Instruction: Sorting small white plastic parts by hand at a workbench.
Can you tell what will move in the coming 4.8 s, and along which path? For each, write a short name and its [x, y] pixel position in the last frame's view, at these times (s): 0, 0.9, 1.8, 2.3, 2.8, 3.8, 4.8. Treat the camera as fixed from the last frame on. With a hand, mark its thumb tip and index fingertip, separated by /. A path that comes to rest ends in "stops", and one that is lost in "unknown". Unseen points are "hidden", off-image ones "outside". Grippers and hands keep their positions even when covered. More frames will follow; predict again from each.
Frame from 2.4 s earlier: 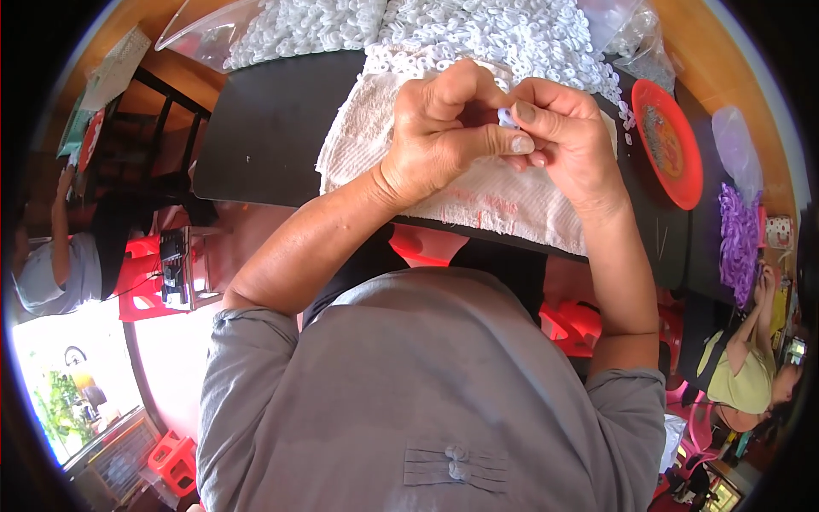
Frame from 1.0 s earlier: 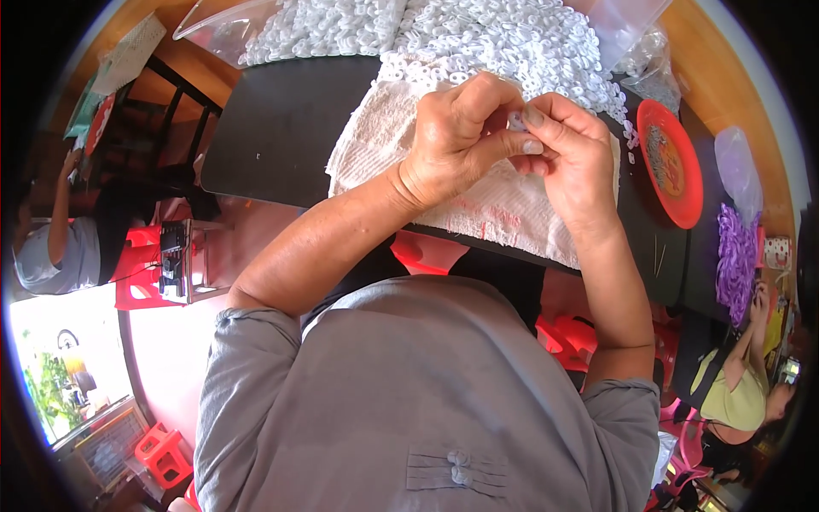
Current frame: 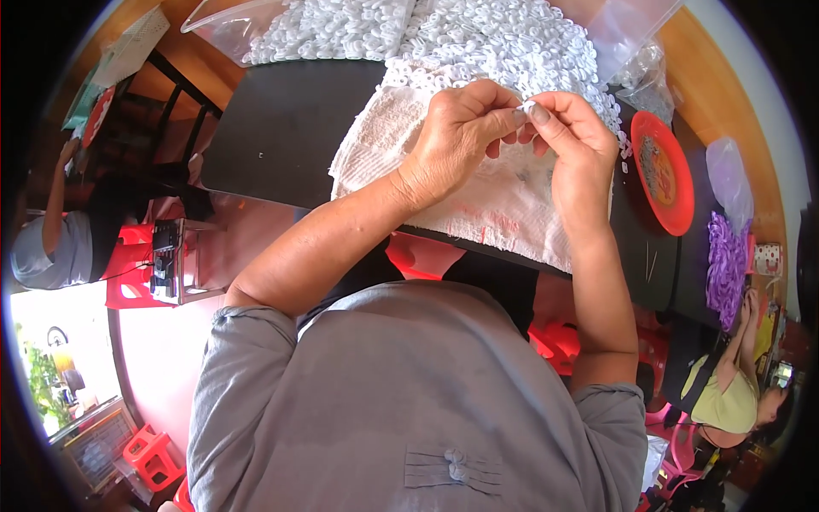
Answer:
right hand: [536, 108]/[528, 104] [548, 106]/[541, 104] [528, 113]/[524, 112] [551, 108]/[543, 93] [549, 109]/[542, 91] [537, 106]/[526, 106] [528, 107]/[521, 114]

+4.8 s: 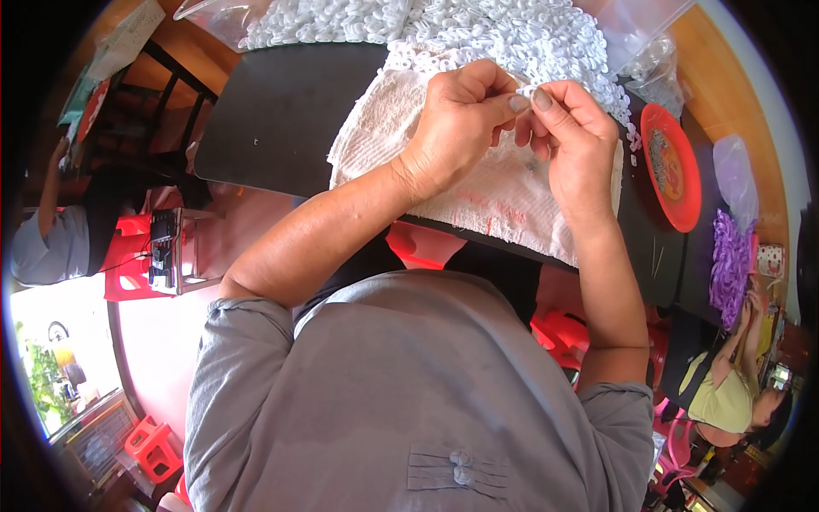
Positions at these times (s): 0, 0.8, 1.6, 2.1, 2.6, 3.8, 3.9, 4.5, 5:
small white plastic part: [527, 93] [538, 117] [533, 106] hidden hidden hidden hidden hidden hidden
small white plastic part: hidden hidden hidden [460, 139] [460, 139] [460, 139] [460, 139] [460, 139] [484, 119]
left hand: [526, 98]/[520, 104] [549, 141]/[544, 113] [542, 119]/[533, 100] unknown
right hand: [538, 94]/[530, 101] [553, 106]/[538, 118] [554, 97]/[537, 107] [572, 132]/[575, 130] [603, 222]/[598, 210] [537, 117]/[535, 105] [530, 103]/[530, 95] [520, 91]/[521, 89] [516, 98]/[517, 97]

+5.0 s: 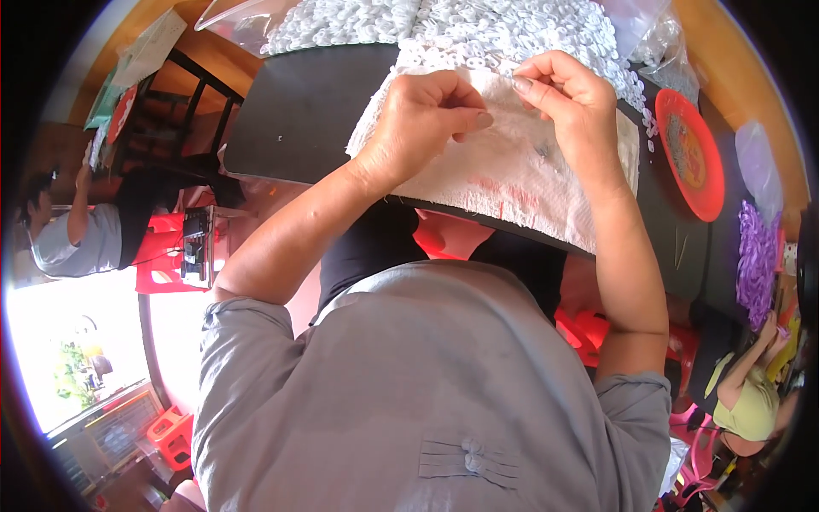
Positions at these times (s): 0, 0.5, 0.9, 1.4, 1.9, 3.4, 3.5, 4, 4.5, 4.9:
small white plastic part: [488, 107] [510, 84] [517, 67] [519, 71] [515, 70] [508, 74] [507, 74] [504, 76] stops
left hand: [483, 122]/[477, 114] [524, 100]/[507, 75] [516, 74]/[513, 83] [511, 69]/[509, 76] [509, 73]/[505, 76] [508, 78]/[504, 82] [507, 81]/[502, 84] [503, 82]/[496, 84] stops
right hand: [519, 85]/[520, 84] [520, 81]/[518, 76] [531, 71]/[530, 66] [529, 72]/[526, 68] [528, 74]/[528, 71] [526, 76]/[525, 73] [524, 76]/[524, 74] [516, 80]/[512, 80] [518, 76]/[515, 77] [508, 81]/[505, 83]

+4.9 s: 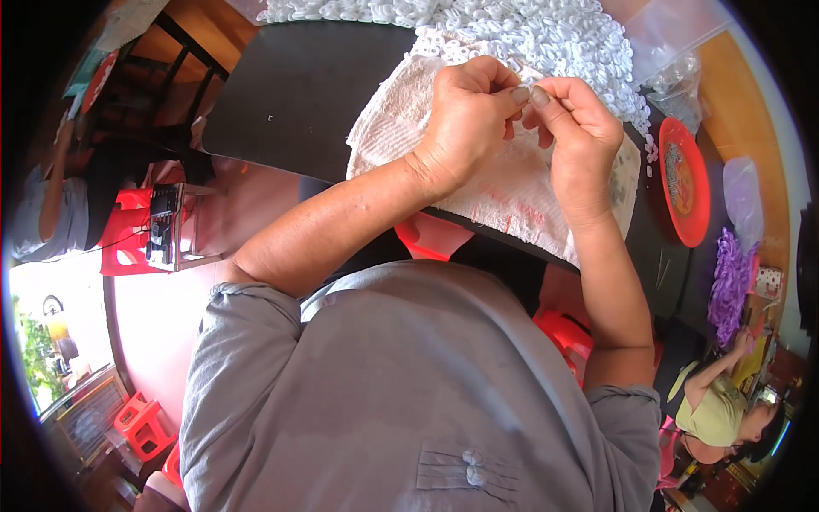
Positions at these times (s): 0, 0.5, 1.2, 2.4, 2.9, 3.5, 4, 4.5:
small white plastic part: [529, 87] [529, 86] [527, 86] [497, 51] [525, 69] [532, 72] stops
left hand: [527, 90]/[524, 98] [525, 89]/[522, 98] [524, 86]/[521, 94] [492, 50]/[493, 59] [518, 64]/[514, 75] [524, 71]/[522, 80] [527, 82]/[524, 93] [524, 78]/[522, 90]
right hand: [535, 92]/[530, 92] [545, 87]/[543, 88] [535, 87]/[530, 91] [517, 89]/[519, 84] [553, 69]/[548, 63] [549, 70]/[538, 66] [539, 75]/[534, 77] [547, 70]/[540, 76]

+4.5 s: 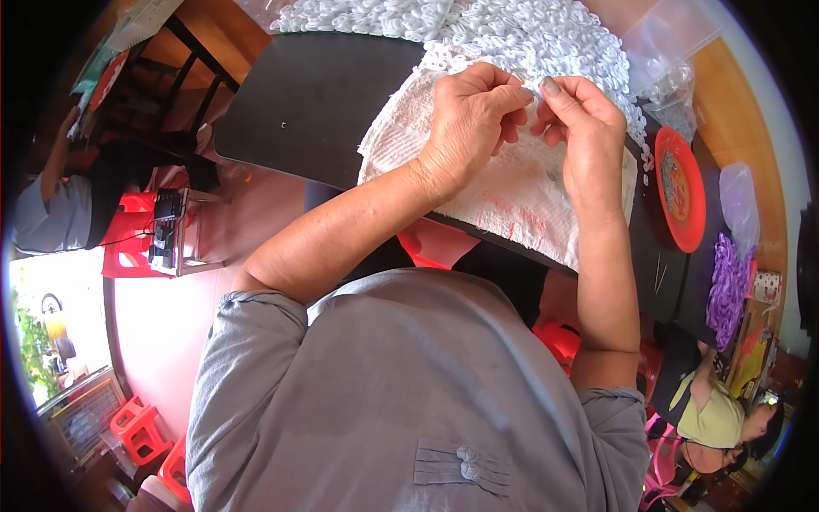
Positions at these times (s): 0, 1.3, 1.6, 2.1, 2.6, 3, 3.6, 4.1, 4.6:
small white plastic part: [534, 88] [532, 95] [521, 87] [519, 86] [530, 93] [534, 99] [541, 101] [555, 111] [549, 108]
left hand: [526, 91]/[524, 103] [526, 95]/[522, 107] [516, 87]/[513, 94] [514, 87]/[510, 98] [525, 97]/[519, 108] [527, 102]/[523, 112] [535, 102]/[529, 113] [555, 127]/[549, 102] [554, 126]/[548, 96]
right hand: [547, 84]/[540, 89] [541, 93]/[536, 89] [548, 90]/[542, 78] [546, 125]/[548, 114] [556, 106]/[554, 107] [561, 101]/[553, 108] [553, 97]/[542, 108] [572, 96]/[557, 110] [567, 99]/[552, 116]

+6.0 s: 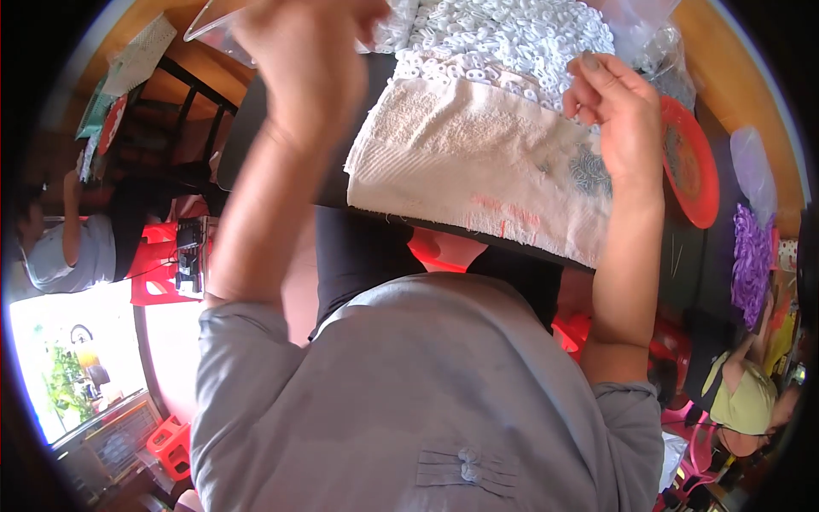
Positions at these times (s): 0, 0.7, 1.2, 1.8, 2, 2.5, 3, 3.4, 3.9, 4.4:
left hand: outside [525, 97]/[523, 82] [498, 106]/[492, 89] [459, 114]/[467, 104] [456, 128]/[461, 116] [471, 116]/[473, 102] [462, 107]/[460, 88] [465, 120]/[452, 107] [449, 109]/[455, 98] [439, 102]/[462, 91]
right hand: [579, 55]/[563, 67] [556, 107]/[556, 96] [552, 101]/[556, 94] [547, 131]/[555, 130] [545, 128]/[555, 130] [533, 101]/[522, 94] [502, 113]/[488, 104] [505, 102]/[490, 95] [497, 84]/[490, 80] [551, 94]/[532, 81]

